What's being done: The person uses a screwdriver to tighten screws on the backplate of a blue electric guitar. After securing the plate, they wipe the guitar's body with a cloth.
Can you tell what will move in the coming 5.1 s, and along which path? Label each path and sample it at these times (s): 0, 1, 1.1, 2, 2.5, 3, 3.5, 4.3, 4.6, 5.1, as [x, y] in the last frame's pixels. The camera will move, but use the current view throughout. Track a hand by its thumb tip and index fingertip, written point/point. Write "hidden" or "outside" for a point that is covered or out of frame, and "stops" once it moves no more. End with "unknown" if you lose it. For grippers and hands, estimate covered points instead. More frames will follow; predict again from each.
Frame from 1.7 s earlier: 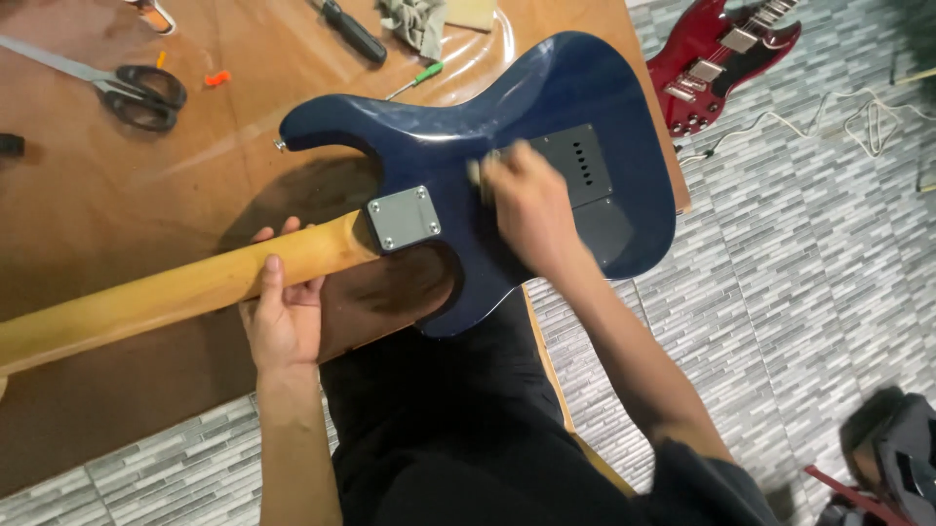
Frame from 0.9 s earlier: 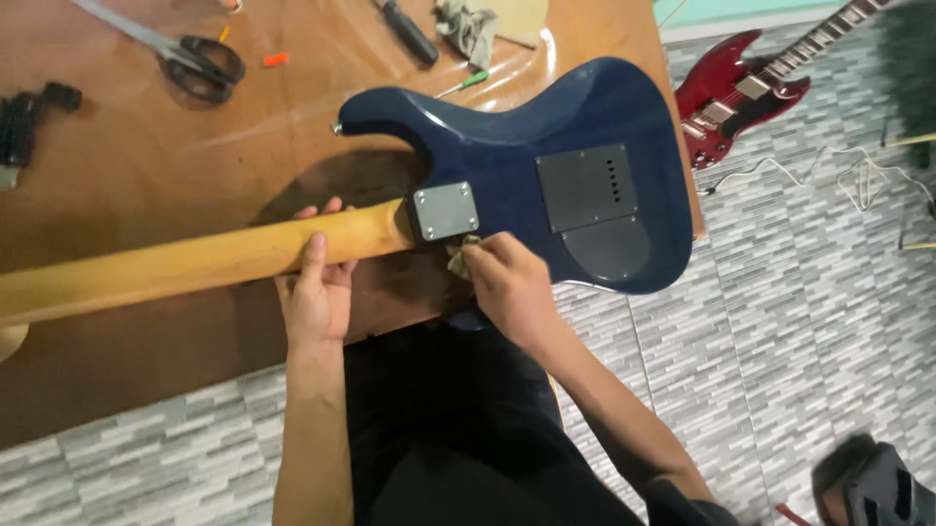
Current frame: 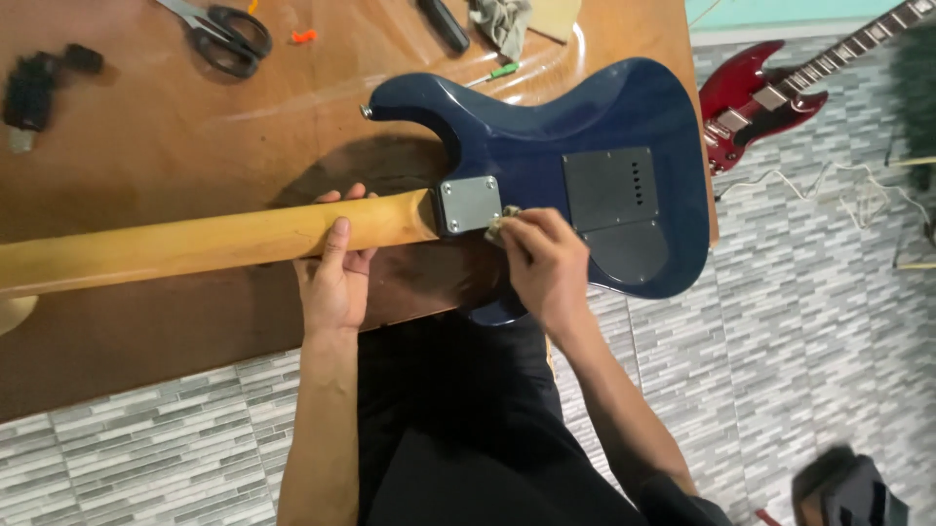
small beige wiping cloth: [503, 226] [564, 184] [528, 202] [535, 137] [606, 123] [549, 139] [554, 144] [505, 296] [557, 278] [489, 295]
right hand: [516, 223]/[511, 226] [557, 193]/[550, 203] [540, 207]/[533, 209] [564, 136]/[563, 156] [591, 130]/[586, 142] [551, 155]/[546, 168] [562, 155]/[560, 167] [523, 302]/[511, 298] [544, 289]/[539, 282] [509, 297]/[499, 291]

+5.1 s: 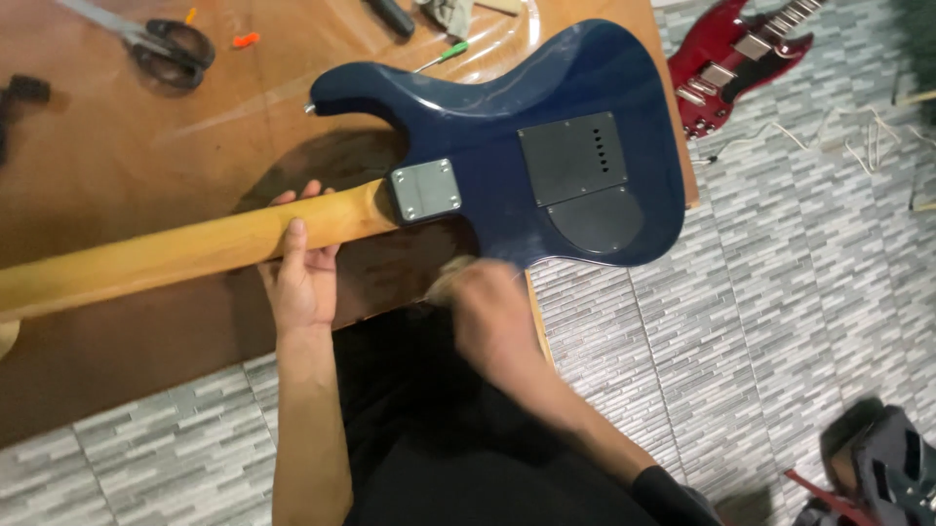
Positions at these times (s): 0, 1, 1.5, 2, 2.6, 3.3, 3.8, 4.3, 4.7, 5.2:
small beige wiping cloth: [452, 281] [555, 207] [653, 152] [598, 69] [598, 25] [591, 32] [527, 123] [532, 130] [533, 195] [546, 208]
left hand: [299, 223]/[288, 198] [297, 225]/[290, 200] [301, 225]/[294, 201] [306, 224]/[297, 199] [303, 225]/[297, 200] [301, 230]/[293, 206] [302, 228]/[293, 202] [358, 291]/[356, 292] [520, 219]/[499, 214] [529, 207]/[516, 209]
right hand: [473, 280]/[460, 275] [553, 230]/[566, 207] [633, 160]/[656, 145] [561, 111]/[601, 63] [555, 69]/[583, 21] [532, 85]/[563, 31] [545, 146]/[543, 95] [555, 113]/[545, 116] [513, 214]/[519, 194] [569, 186]/[567, 164]

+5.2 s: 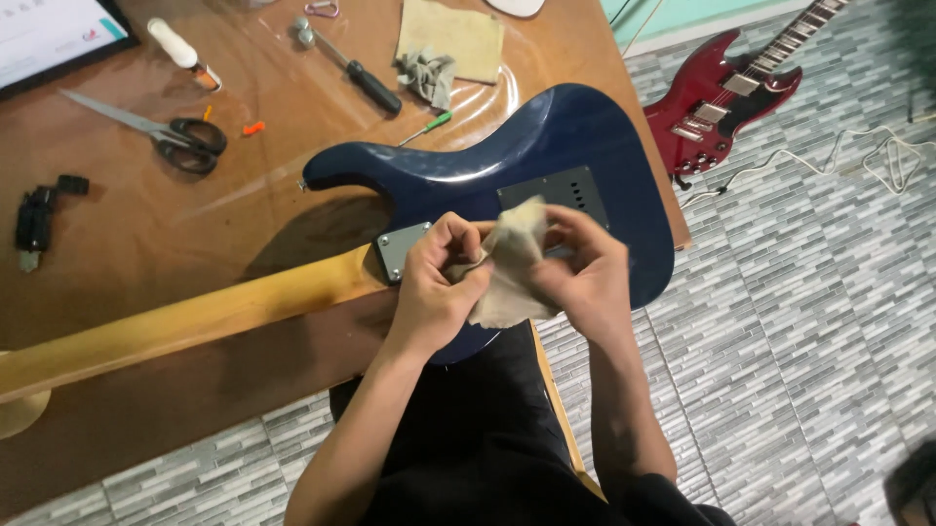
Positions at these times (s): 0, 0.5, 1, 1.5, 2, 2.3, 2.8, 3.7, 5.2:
small beige wiping cloth: [512, 266] [532, 176] [526, 132] [411, 164] [483, 147] [507, 176] [420, 162] [627, 128] [466, 178]
left hand: [493, 267]/[478, 270] [455, 172]/[430, 117] [318, 300]/[318, 285] [321, 285]/[314, 258] stops
right hand: [535, 243]/[532, 222] [566, 170]/[576, 138] [461, 190]/[477, 135] [372, 235]/[385, 159] [423, 208]/[445, 144] [445, 253]/[475, 178] [369, 210]/[360, 147] [563, 157]/[595, 114] [436, 225]/[428, 179]

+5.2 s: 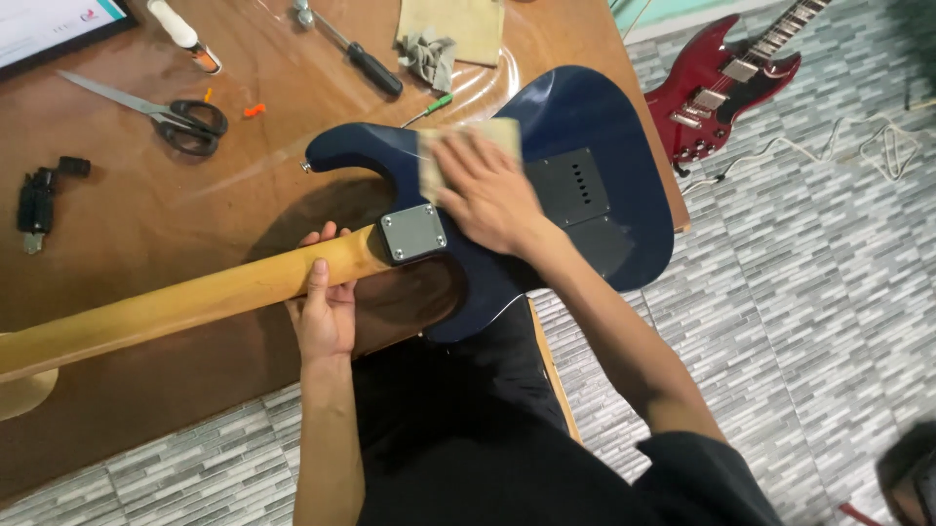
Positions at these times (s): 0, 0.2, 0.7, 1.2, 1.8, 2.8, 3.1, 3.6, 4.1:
small beige wiping cloth: [468, 158] [408, 189] [612, 160] [567, 157] [505, 188] [468, 165] [465, 174] [569, 118] [535, 109]
right hand: [438, 204]/[430, 159] [389, 243]/[372, 188] [534, 191]/[574, 147] [510, 199]/[536, 142] [507, 188]/[517, 157] [451, 169]/[451, 143] [425, 183]/[422, 158] [543, 115]/[560, 82] [481, 113]/[484, 111]

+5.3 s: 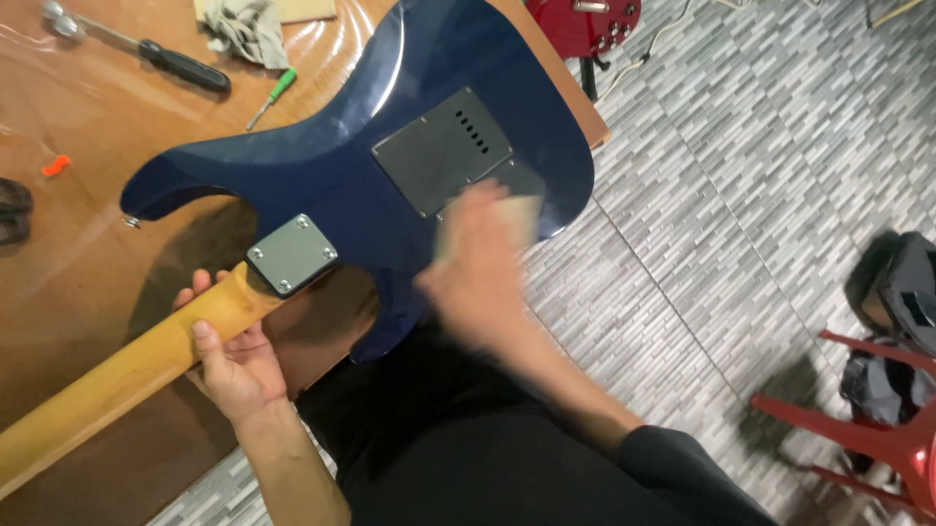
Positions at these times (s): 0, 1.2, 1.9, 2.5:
small beige wiping cloth: [494, 228] [453, 235] [549, 190] [435, 16]
right hand: [438, 260]/[470, 187] [361, 276]/[415, 188] [512, 192]/[553, 148] outside

